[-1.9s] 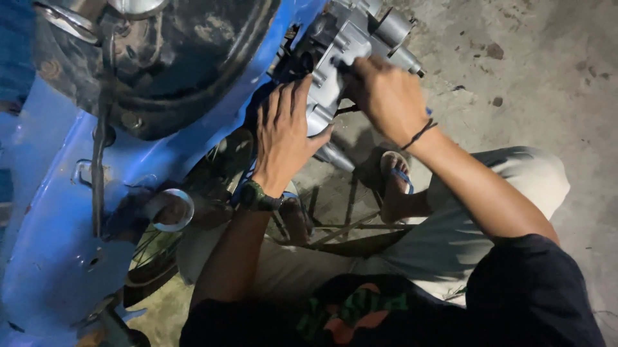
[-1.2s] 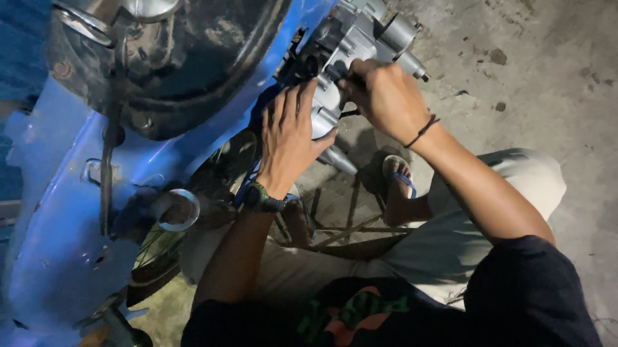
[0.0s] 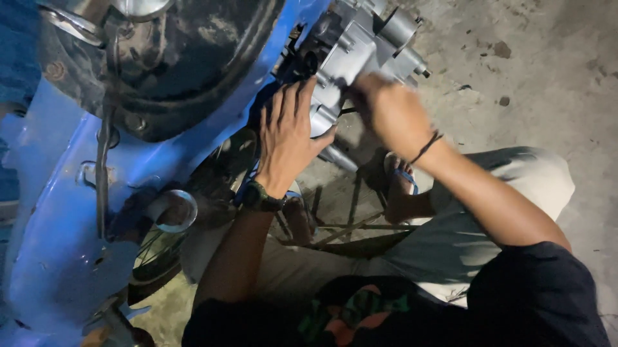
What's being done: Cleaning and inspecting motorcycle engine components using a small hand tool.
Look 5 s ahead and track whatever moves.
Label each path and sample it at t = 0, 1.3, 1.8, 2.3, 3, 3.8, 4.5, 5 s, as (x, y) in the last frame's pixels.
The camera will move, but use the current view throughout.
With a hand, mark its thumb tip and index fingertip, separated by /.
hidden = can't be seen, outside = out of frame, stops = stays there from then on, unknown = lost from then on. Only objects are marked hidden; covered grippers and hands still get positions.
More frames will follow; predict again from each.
small blue-handled brush: (351, 90) (359, 75) (348, 94) (346, 105) (361, 128) (352, 125) (343, 126) (341, 134)
left hand: (331, 126)/(313, 79) (331, 128)/(314, 80) (331, 125)/(314, 80) (335, 125)/(314, 80) (347, 135)/(335, 90) (340, 128)/(337, 116) (316, 107)/(321, 97) (330, 120)/(339, 110)
right hand: (358, 93)/(356, 86) (366, 83)/(370, 79) (353, 99)/(357, 95) (349, 106)/(354, 103) (348, 107)/(352, 123) (354, 113)/(362, 133) (360, 131)/(368, 133) (358, 135)/(365, 138)

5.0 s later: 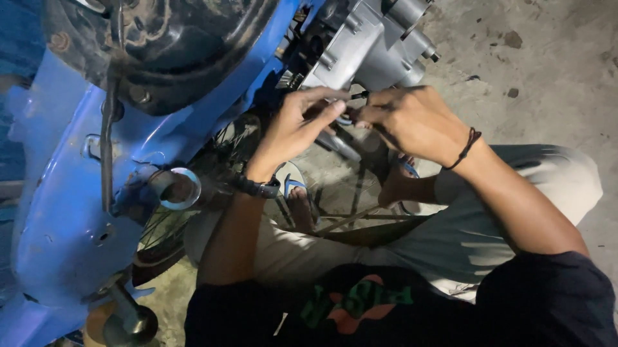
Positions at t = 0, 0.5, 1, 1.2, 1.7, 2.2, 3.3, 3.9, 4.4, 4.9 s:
small blue-handled brush: (348, 119) (348, 122) (351, 107) (353, 99) (351, 93) (357, 85) (352, 89) (375, 52) (370, 47) (375, 43)
left hand: (337, 104)/(346, 94) (335, 111)/(337, 116) (315, 83)/(337, 77) (321, 101)/(340, 73) (338, 88)/(333, 101) (333, 96)/(325, 84) (333, 108)/(303, 63) (330, 99)/(306, 65) (319, 89)/(305, 66) (321, 93)/(307, 65)
right hand: (366, 120)/(373, 124) (363, 120)/(379, 120) (366, 104)/(380, 120) (367, 98)/(380, 124) (362, 94)/(357, 104) (371, 89)/(371, 91) (394, 98)/(372, 84) (393, 63)/(391, 58) (391, 59)/(395, 51) (404, 66)/(397, 38)

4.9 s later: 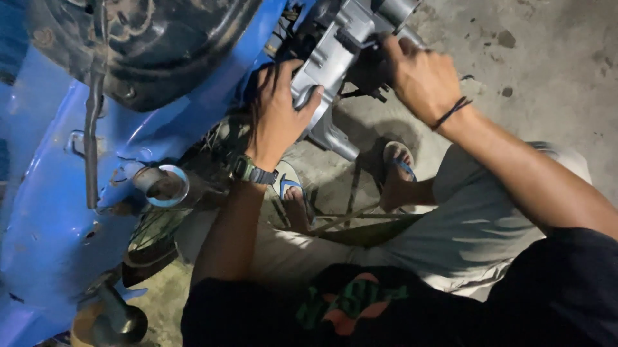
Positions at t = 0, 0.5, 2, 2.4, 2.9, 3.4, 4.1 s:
small blue-handled brush: (369, 43) (361, 65) (376, 30) (375, 31) (350, 70) stops
right hand: (398, 65)/(391, 39) (380, 68)/(379, 60) (386, 47)/(392, 32) (398, 49)/(394, 30) (375, 76)/(371, 58) (364, 78)/(366, 65) (365, 79)/(366, 58)

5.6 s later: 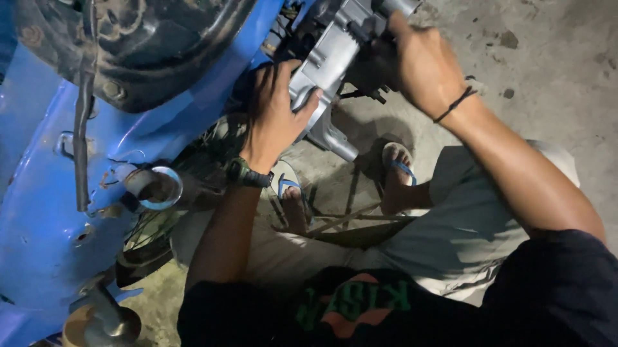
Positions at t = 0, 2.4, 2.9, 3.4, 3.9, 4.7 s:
small blue-handled brush: (375, 35) (352, 64) (373, 46) (351, 73) (360, 61) (366, 48)
right hand: (383, 56)/(389, 41) (374, 73)/(372, 54) (392, 64)/(387, 44) (374, 83)/(369, 63) (369, 74)/(373, 58) (376, 65)/(386, 48)

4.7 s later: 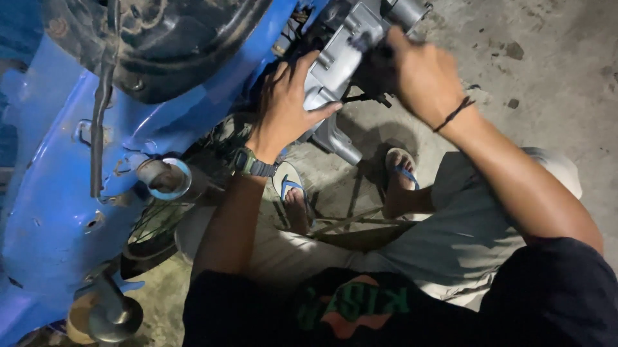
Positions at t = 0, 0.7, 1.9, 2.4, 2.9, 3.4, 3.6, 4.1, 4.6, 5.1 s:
small blue-handled brush: (375, 48) (354, 76) (357, 74) (363, 68) (363, 63) (374, 54) (366, 69) (380, 46) (369, 51) (358, 69)
left hand: (335, 107)/(317, 54) (335, 109)/(316, 55) (336, 109)/(316, 54) (336, 108)/(316, 54) (333, 108)/(319, 50) (336, 102)/(320, 60) (334, 106)/(319, 67) (336, 105)/(319, 62) (328, 91)/(316, 54) (323, 90)/(313, 54)
right hand: (384, 65)/(394, 48) (367, 88)/(370, 71) (361, 84)/(371, 70) (362, 79)/(380, 68) (369, 72)/(383, 62) (380, 69)/(389, 56) (371, 82)/(382, 68) (384, 64)/(394, 50) (377, 62)/(386, 50) (375, 72)/(369, 64)

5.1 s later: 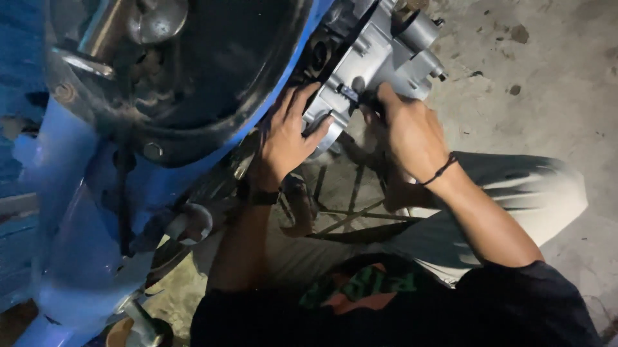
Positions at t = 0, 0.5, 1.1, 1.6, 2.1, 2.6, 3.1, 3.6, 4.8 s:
small blue-handled brush: (366, 102) (387, 82) (368, 99) (378, 74) (369, 91) (385, 83) (367, 102) (375, 99) (371, 92)
right hand: (383, 108)/(377, 97) (385, 96)/(389, 89) (381, 103)/(384, 93) (378, 88)/(386, 68) (374, 97)/(384, 87) (390, 91)/(398, 79) (382, 111)/(382, 99) (373, 110)/(384, 101) (373, 98)/(383, 88)

